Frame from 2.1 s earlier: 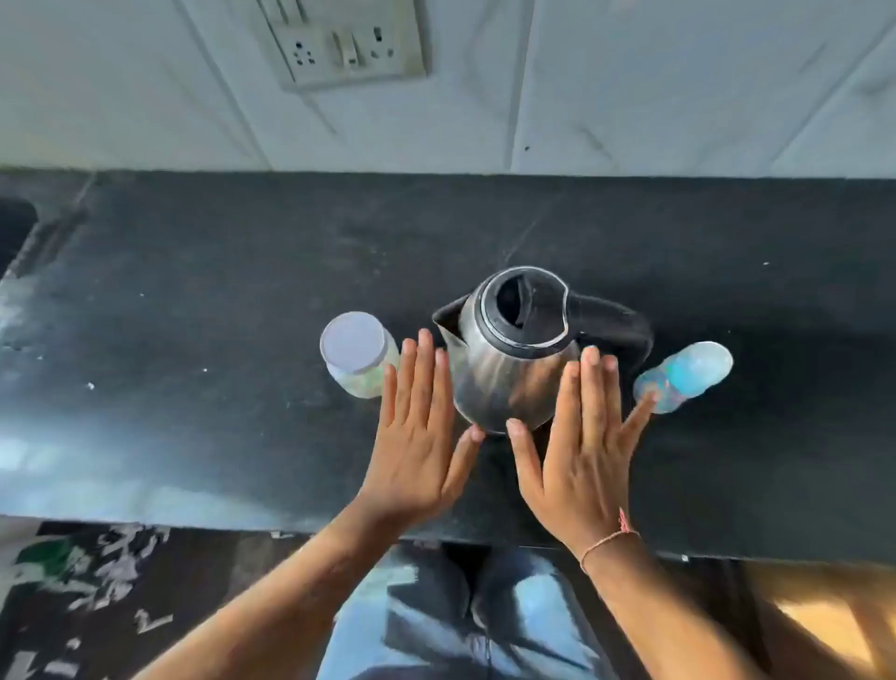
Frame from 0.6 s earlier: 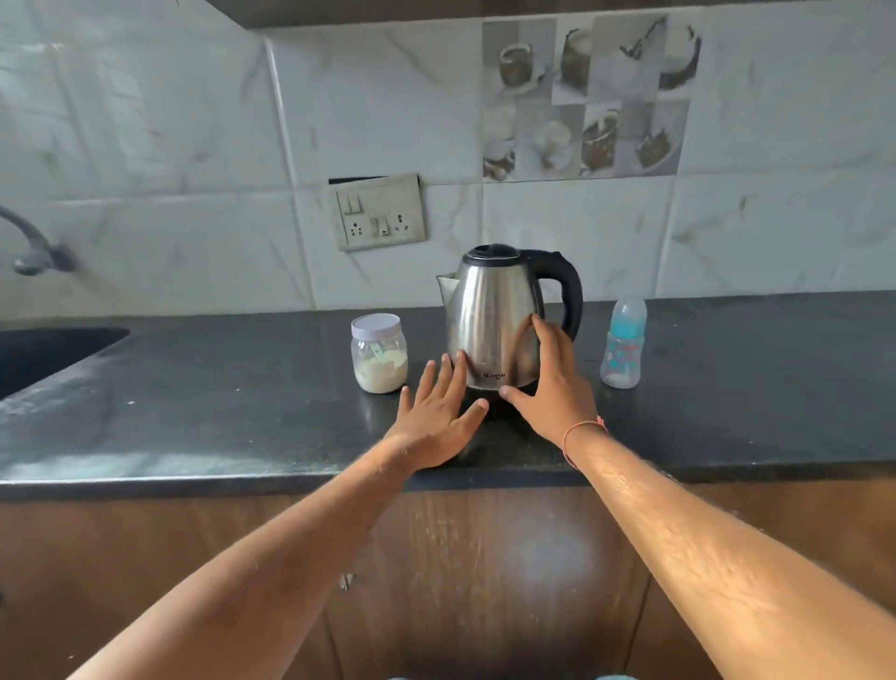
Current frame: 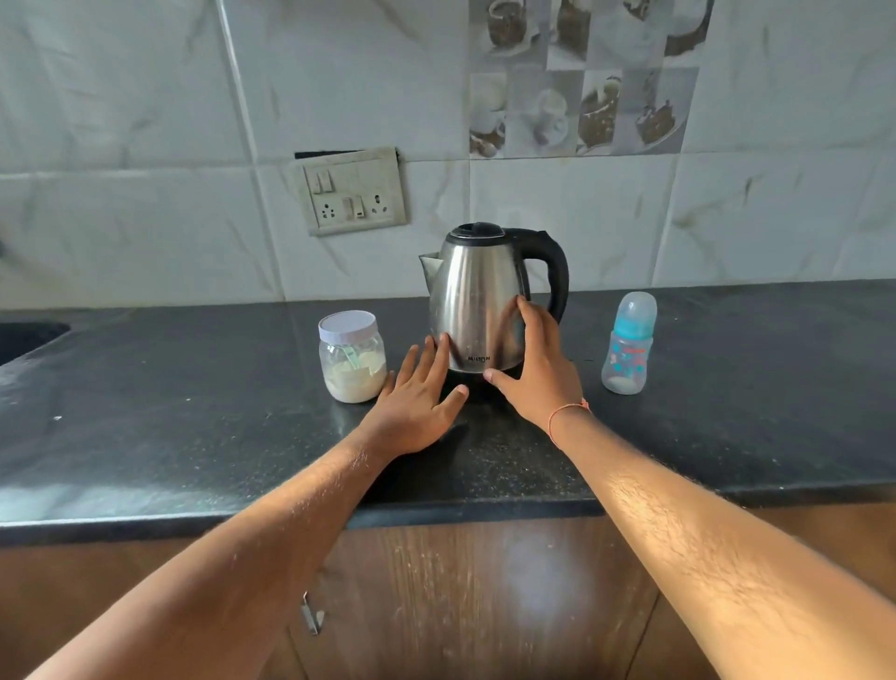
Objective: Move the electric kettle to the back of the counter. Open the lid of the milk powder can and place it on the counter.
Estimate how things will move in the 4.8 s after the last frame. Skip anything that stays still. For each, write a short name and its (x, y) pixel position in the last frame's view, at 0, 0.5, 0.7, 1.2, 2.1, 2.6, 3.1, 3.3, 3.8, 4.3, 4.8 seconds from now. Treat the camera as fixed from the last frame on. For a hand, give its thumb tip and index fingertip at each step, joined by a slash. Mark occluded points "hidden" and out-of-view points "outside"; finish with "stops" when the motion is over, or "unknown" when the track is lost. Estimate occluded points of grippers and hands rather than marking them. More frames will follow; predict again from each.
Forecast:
clear milk powder jar: (353, 363) (353, 363) (353, 363) (354, 359) (483, 389) stops
pale lavender jar lid: (347, 325) (347, 325) (347, 325) (348, 326) (482, 356) stops
small mint green scoop: (353, 359) (353, 359) (353, 359) (351, 355) (481, 394) stops
left hand: (461, 384)/(444, 333) (453, 387)/(443, 338) (438, 391)/(425, 336) (395, 386)/(296, 335) (524, 430)/(484, 386) (520, 454)/(482, 382) (523, 450)/(485, 379) stops
right hand: (486, 373)/(523, 300) (506, 378)/(540, 319) (529, 388)/(558, 337) (526, 398)/(543, 355) (529, 353)/(524, 344) (435, 366)/(492, 352) (452, 382)/(438, 310) (468, 377)/(437, 319) (462, 373)/(431, 311) (450, 360)/(438, 301) (468, 374)/(440, 316)

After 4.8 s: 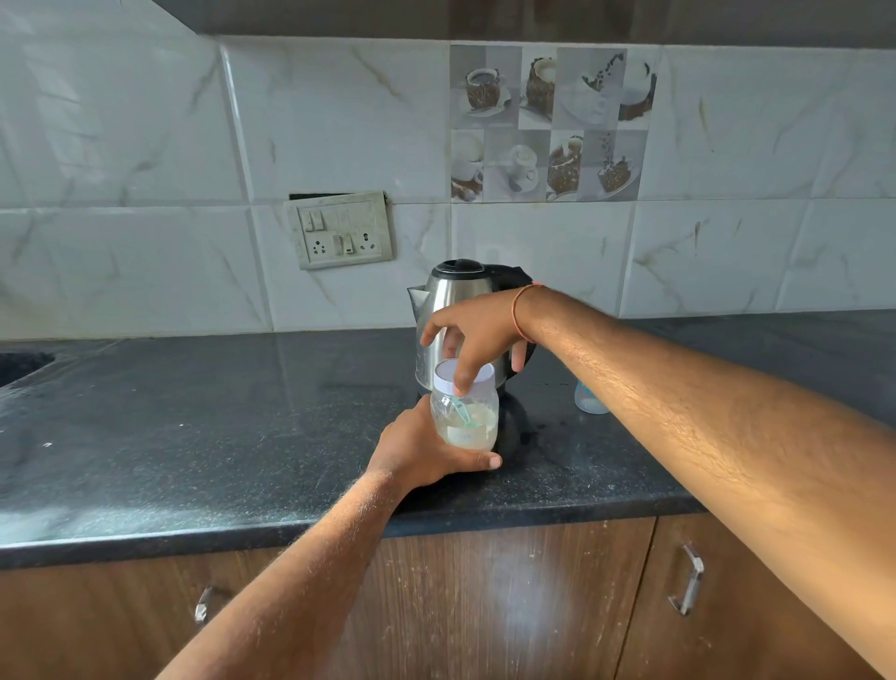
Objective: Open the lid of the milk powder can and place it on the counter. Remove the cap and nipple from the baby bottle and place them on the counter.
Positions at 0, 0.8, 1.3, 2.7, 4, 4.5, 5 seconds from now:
clear milk powder jar: (465, 414) (465, 413) (465, 413) (464, 409) (463, 408) (463, 406) (430, 404)
pale lavender jar lid: (463, 374) (462, 374) (462, 372) (589, 429) hidden (636, 396) (636, 396)
printed baby bottle body: (589, 398) (589, 398) (589, 398) (589, 398) (594, 376) (569, 395) (543, 430)
clear baby bottle cap: (604, 338) (604, 338) (604, 338) (604, 338) (594, 333) (566, 346) (533, 365)
bottle nipple with teal ring: (603, 353) (603, 353) (603, 353) (603, 353) (589, 346) (564, 360) (530, 380)
small mint green scoop: (462, 412) (461, 412) (461, 411) (460, 410) (461, 408) (460, 406) (427, 404)
left hand: (507, 460)/(462, 401) (507, 460)/(462, 399) (507, 460)/(464, 402) (505, 462)/(468, 401) (505, 460)/(466, 400) (503, 456)/(460, 398) (468, 450)/(420, 403)
right hand: (453, 393)/(427, 342) (447, 395)/(423, 342) (443, 393)/(437, 345) (576, 447)/(590, 406) (574, 377)/(602, 358) (541, 394)/(570, 383) (508, 423)/(533, 401)

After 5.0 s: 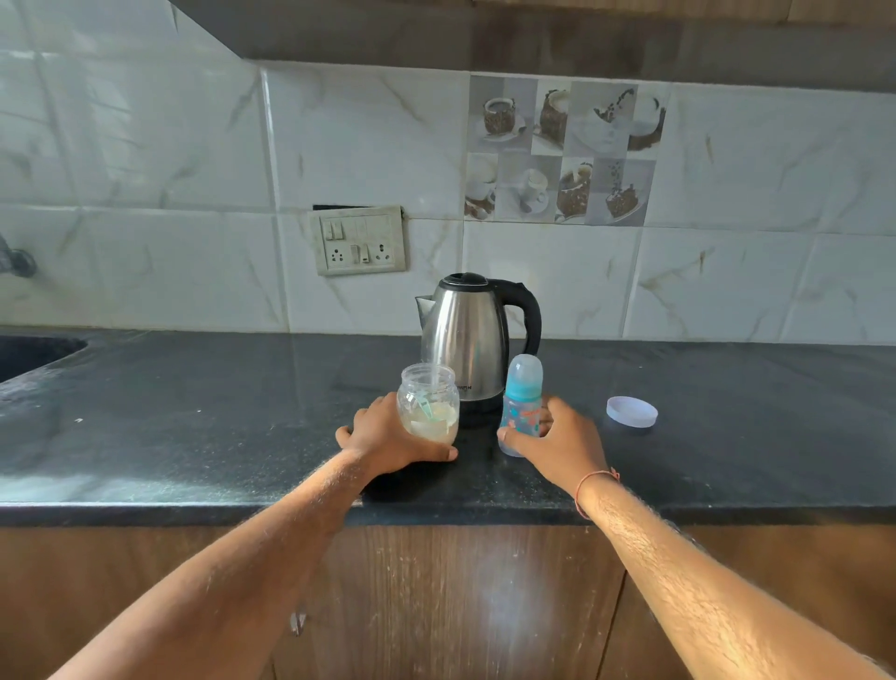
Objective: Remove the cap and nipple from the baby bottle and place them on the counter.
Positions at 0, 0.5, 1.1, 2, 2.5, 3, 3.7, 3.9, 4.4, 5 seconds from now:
clear milk powder jar: (428, 405) (352, 395) stops
printed baby bottle body: (519, 425) (503, 429) (487, 429) (479, 421) stops
clear baby bottle cap: (525, 373) (508, 375) (489, 376) (486, 374) (501, 338) (590, 356) (581, 385) stops
bottle nipple with teal ring: (524, 388) (507, 390) (488, 394) (488, 393) (489, 389) stops
small mint green scoop: (426, 405) (346, 391) stops
left hand: (460, 450)/(419, 404) (383, 430)/(327, 397) (488, 414)/(457, 368) (504, 443)/(486, 415) (505, 449)/(484, 413) (512, 455)/(482, 412) (507, 454)/(480, 413) (510, 457)/(484, 419) stops
right hand: (500, 427)/(525, 408) (486, 431)/(507, 408) (469, 445)/(493, 398) (467, 389)/(485, 354) (493, 350)/(505, 319) (573, 373)/(590, 344) (556, 373)/(579, 342) (514, 357)/(520, 346) (467, 393)/(485, 369) (471, 396)/(489, 361)

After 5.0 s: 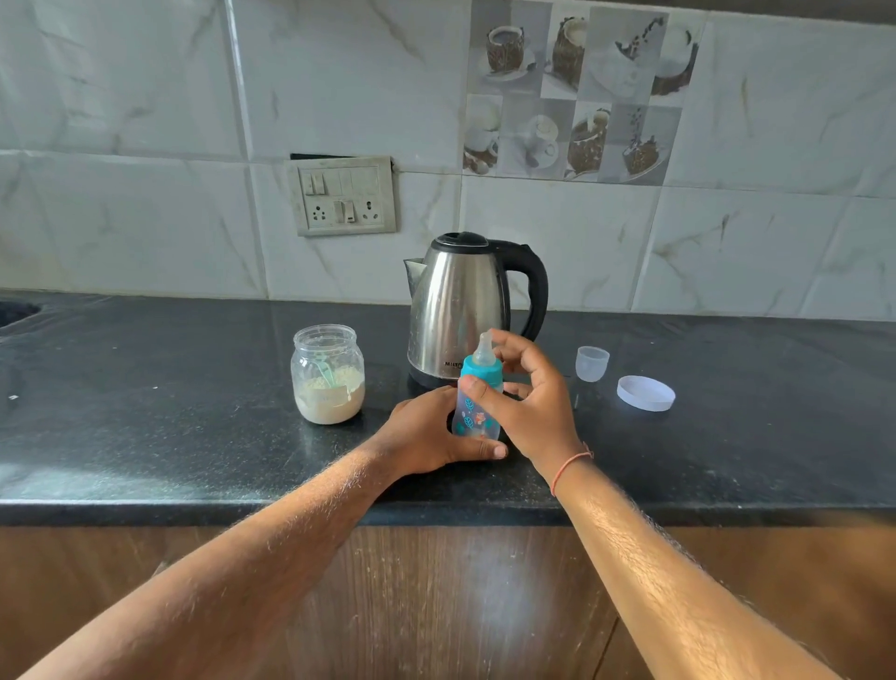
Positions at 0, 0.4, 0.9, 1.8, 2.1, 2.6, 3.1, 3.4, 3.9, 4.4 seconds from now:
right hand: (466, 378)/(489, 336) (471, 375)/(493, 339) (485, 379)/(495, 342) (469, 381)/(495, 335) (469, 381)/(496, 334) (487, 380)/(496, 335) (476, 377)/(493, 332) (483, 374)/(494, 331) (476, 374)/(496, 330) (472, 381)/(502, 332)

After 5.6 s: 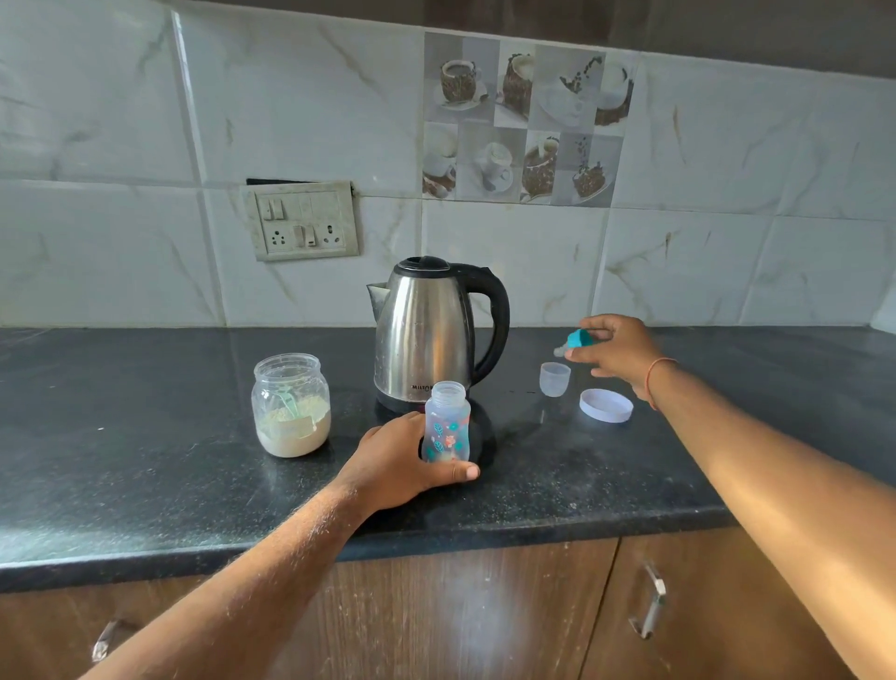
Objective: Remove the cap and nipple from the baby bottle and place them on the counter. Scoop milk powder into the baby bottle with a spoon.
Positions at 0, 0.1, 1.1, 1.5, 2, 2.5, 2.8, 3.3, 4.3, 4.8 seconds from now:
clear milk powder jar: (291, 407) (291, 407) (291, 407) (291, 407) (291, 407) (300, 398) (334, 395) (349, 400) stops
printed baby bottle body: (447, 428) (447, 427) (444, 422) (443, 423) (442, 430) (428, 437) stops
bottle nipple with teal ring: (577, 341) (572, 343) (555, 367) stops
small mint green scoop: (287, 401) (287, 401) (287, 401) (287, 401) (287, 401) (295, 395) (328, 379) (338, 381) (359, 383) (360, 397)
left hand: (477, 468)/(451, 428) (475, 469)/(451, 433) (476, 460)/(449, 426) (472, 466)/(453, 433) (457, 486)/(428, 417) (348, 420)/(283, 379) (360, 434)/(319, 368) (368, 438)/(339, 366) stops
right hand: (563, 356)/(576, 328) (557, 355)/(573, 332) (535, 376)/(555, 353) (450, 421)/(459, 368) (421, 456)/(443, 389) (413, 368)/(413, 338) (358, 360)/(347, 351) (352, 380)/(348, 374) (379, 377)/(379, 375) (348, 386)/(360, 386)

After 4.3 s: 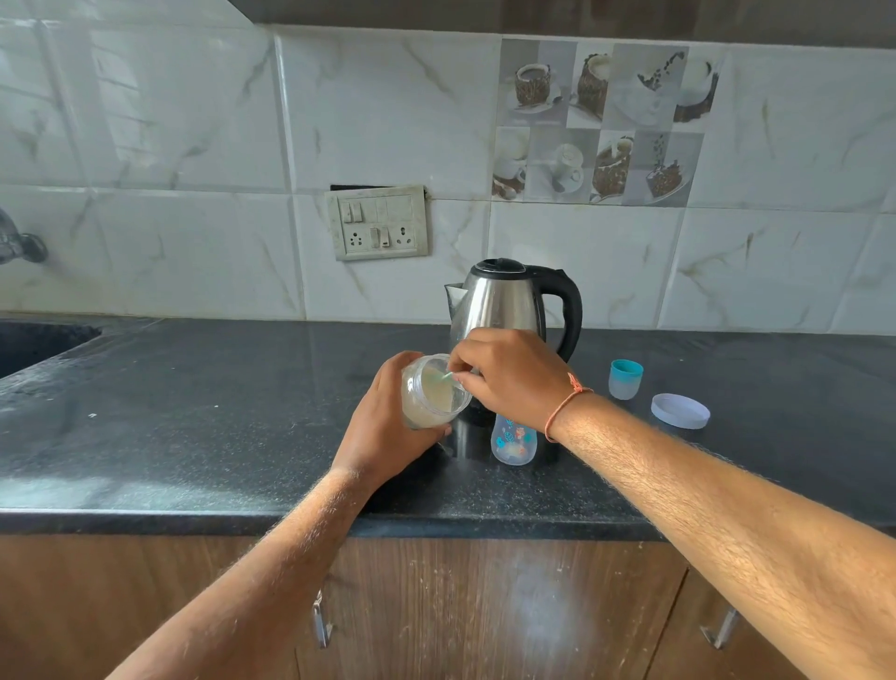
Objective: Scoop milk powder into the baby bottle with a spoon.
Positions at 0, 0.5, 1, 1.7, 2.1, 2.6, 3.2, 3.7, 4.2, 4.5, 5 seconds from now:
small mint green scoop: (444, 377) (445, 389) (448, 396) (440, 379) (447, 359) (455, 362) (461, 348) (543, 355) (539, 364) (529, 383) (543, 361)
left hand: (446, 429)/(421, 362) (447, 427)/(421, 361) (451, 426)/(424, 361) (457, 427)/(424, 355) (461, 421)/(420, 352) stops
right hand: (462, 372)/(462, 370) (435, 379)/(445, 379) (442, 389)/(447, 392) (448, 356)/(454, 368) (462, 335)/(466, 350) (467, 336)/(477, 353) (486, 331)/(487, 348) (570, 336)/(568, 354) (559, 339)/(563, 356) (550, 369)/(551, 375) (567, 340)/(566, 355)

